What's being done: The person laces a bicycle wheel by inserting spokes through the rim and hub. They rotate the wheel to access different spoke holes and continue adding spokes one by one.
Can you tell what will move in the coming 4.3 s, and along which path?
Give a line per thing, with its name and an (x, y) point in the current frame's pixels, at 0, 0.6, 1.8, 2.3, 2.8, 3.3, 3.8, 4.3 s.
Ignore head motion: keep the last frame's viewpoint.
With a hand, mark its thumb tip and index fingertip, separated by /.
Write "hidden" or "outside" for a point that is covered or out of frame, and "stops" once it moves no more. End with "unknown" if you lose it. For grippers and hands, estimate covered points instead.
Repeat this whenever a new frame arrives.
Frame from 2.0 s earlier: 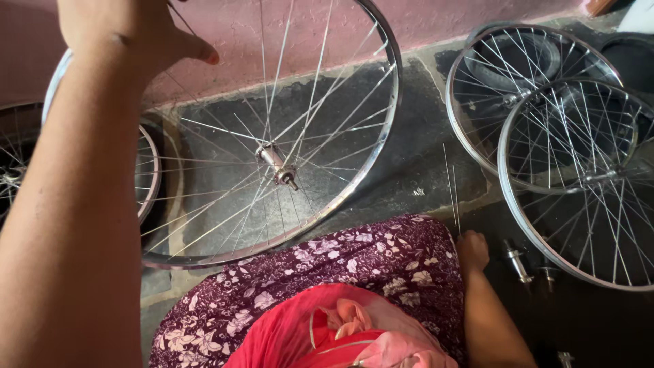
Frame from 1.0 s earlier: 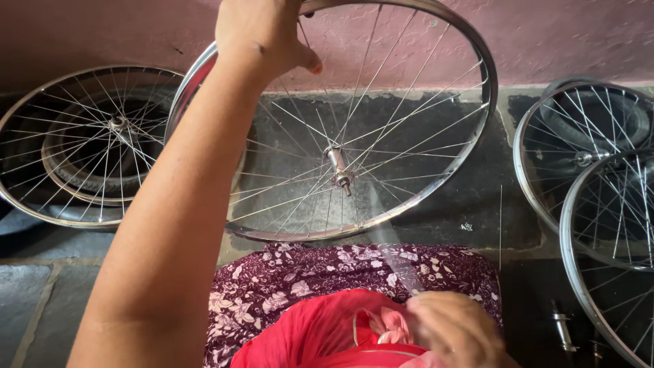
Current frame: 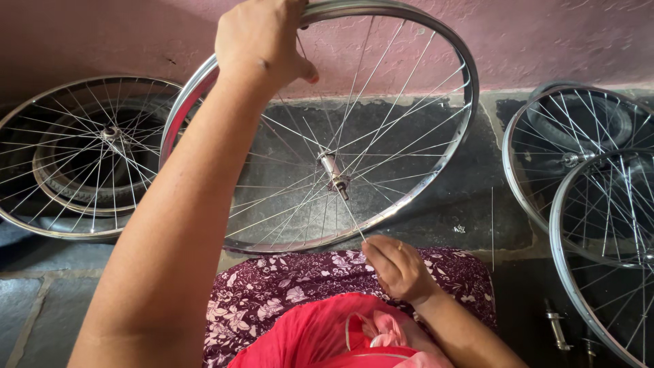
thin metal spoke: (493, 228) (493, 228) (493, 228) (493, 228) (493, 228) (496, 211) (357, 245) (361, 252)
left hand: (313, 79)/(296, 22) (312, 81)/(293, 25) (319, 64)/(301, 17) unknown
right hand: (375, 257)/(367, 244) (370, 251)/(367, 241) (482, 273)/(487, 275) (480, 254)/(486, 254) (483, 253)/(495, 257) (491, 252)/(486, 247) (403, 333)/(394, 324) (399, 328)/(387, 317)

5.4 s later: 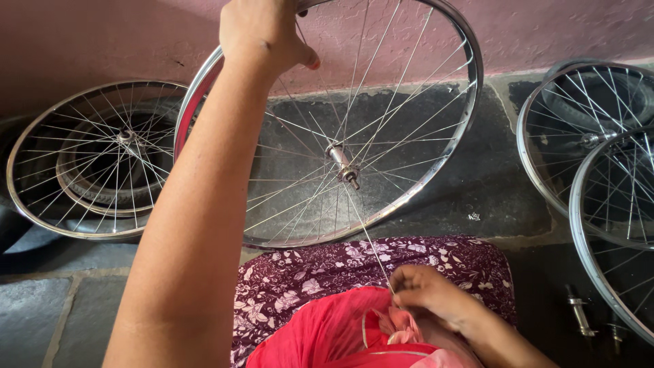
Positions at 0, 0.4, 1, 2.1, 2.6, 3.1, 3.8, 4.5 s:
partly laced silver bicycle wheel: (342, 162) (341, 162) (340, 162) (340, 162) (340, 162) (339, 163) (363, 172) (346, 143)
thin metal spoke: (370, 240) (364, 231) (360, 225) (358, 227) (356, 225) hidden hidden hidden
left hand: (312, 67)/(298, 13) (315, 70)/(298, 17) (314, 71)/(295, 19) (314, 70)/(293, 18) (314, 71)/(295, 18) (307, 71)/(290, 17) (387, 88)/(353, 33) unknown
right hand: (395, 300)/(391, 292) (389, 281)/(384, 275) (384, 277)/(378, 271) (379, 277)/(374, 271) (376, 271)/(369, 265) (373, 226)/(378, 200) (424, 199)/(432, 189) (431, 211)/(453, 194)

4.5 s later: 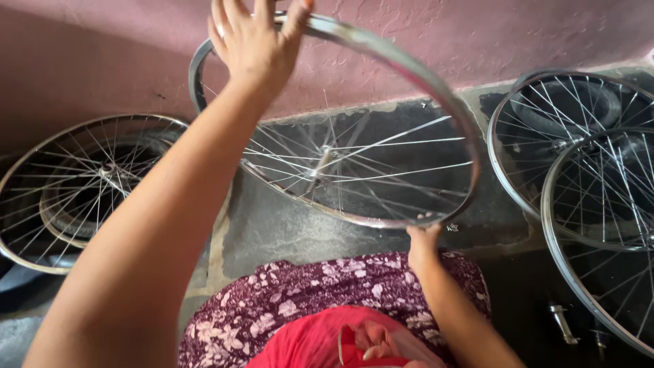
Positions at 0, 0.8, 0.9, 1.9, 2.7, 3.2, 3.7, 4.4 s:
partly laced silver bicycle wheel: (322, 164) (300, 157) (301, 157) (298, 153) (296, 146) (309, 125) (291, 149) (320, 136)
thin metal spoke: hidden (310, 218) (306, 226) (309, 193) (282, 209) (330, 176) (332, 195) (352, 183)
right hand: (408, 225)/(428, 206) (354, 196)/(360, 170) (352, 199)/(358, 175) (299, 226)/(296, 204) (274, 223)/(270, 222) (333, 223)/(328, 211) (359, 241)/(349, 229) (371, 229)/(363, 214)

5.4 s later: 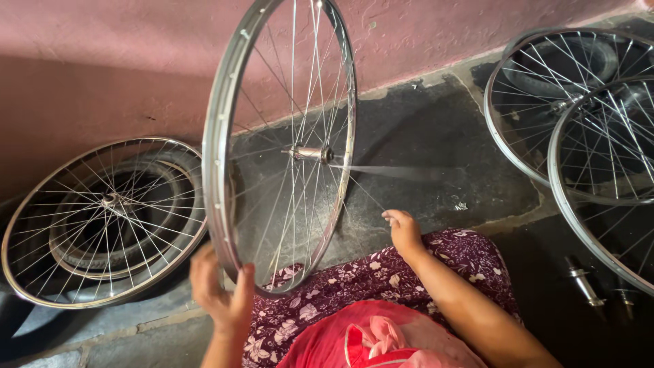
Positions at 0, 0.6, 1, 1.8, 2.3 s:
partly laced silver bicycle wheel: (309, 153) (318, 136) (324, 132) (304, 167) (301, 161)
thin metal spoke: (363, 191) (359, 184) (352, 166) (337, 127) (375, 108)
left hand: (253, 256)/(222, 239) (245, 132)/(231, 84) (247, 113)/(240, 69) (216, 233)/(192, 199) (224, 228)/(200, 192)
right hand: (389, 214)/(381, 205) (359, 232)/(370, 198) (379, 230)/(386, 218) (325, 131)/(327, 135) (350, 127)/(347, 124)

